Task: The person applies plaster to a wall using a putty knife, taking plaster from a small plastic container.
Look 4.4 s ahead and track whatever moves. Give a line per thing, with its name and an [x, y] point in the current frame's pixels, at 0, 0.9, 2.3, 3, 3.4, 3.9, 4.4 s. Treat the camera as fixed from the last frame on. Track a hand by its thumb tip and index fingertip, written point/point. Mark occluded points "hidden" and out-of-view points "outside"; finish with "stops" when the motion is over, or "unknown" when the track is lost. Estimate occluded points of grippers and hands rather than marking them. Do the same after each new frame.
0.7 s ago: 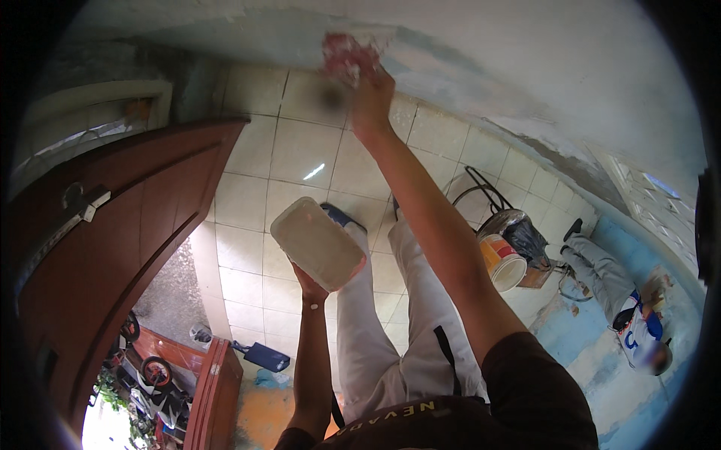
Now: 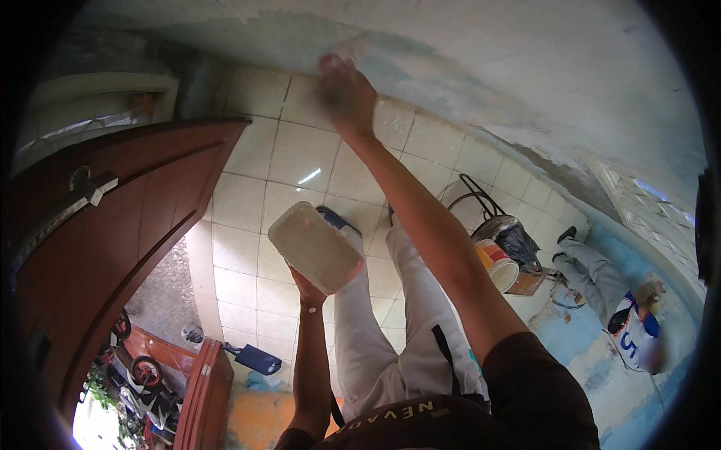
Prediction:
red putty knife: [337, 70] [462, 128] [474, 143] [470, 151] [550, 169] [509, 123] [543, 170]
rectangular plastic plaster container: hidden [349, 252] [385, 249] [404, 245] [422, 245] [429, 240] [410, 246]
right hand: [347, 73]/[342, 75] [467, 114]/[454, 112] [476, 141]/[467, 136] [487, 145]/[478, 140] [557, 170]/[551, 163] [514, 132]/[508, 124] [543, 169]/[542, 164]

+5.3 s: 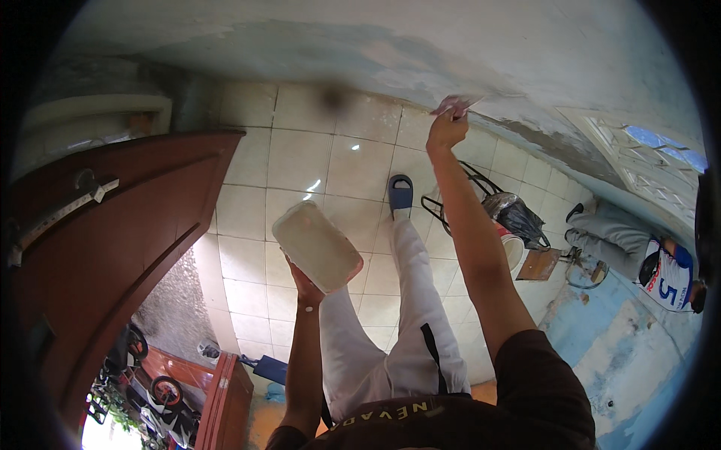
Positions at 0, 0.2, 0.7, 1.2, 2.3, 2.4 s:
red putty knife: [454, 107] [391, 41] [394, 103] [360, 52] [251, 62] [262, 68]
rectangular plastic plaster container: [317, 246] [302, 245] [284, 241] [299, 231] [281, 223] [281, 223]
left hand: [290, 251]/[304, 234] [276, 248]/[294, 232] [262, 248]/[276, 232] [277, 232]/[293, 219] [270, 227]/[278, 211] [266, 226]/[276, 210]
right hand: [448, 104]/[448, 98] [380, 49]/[380, 49] [394, 97]/[392, 92] [353, 60]/[355, 61] [277, 60]/[280, 51] [267, 73]/[265, 63]

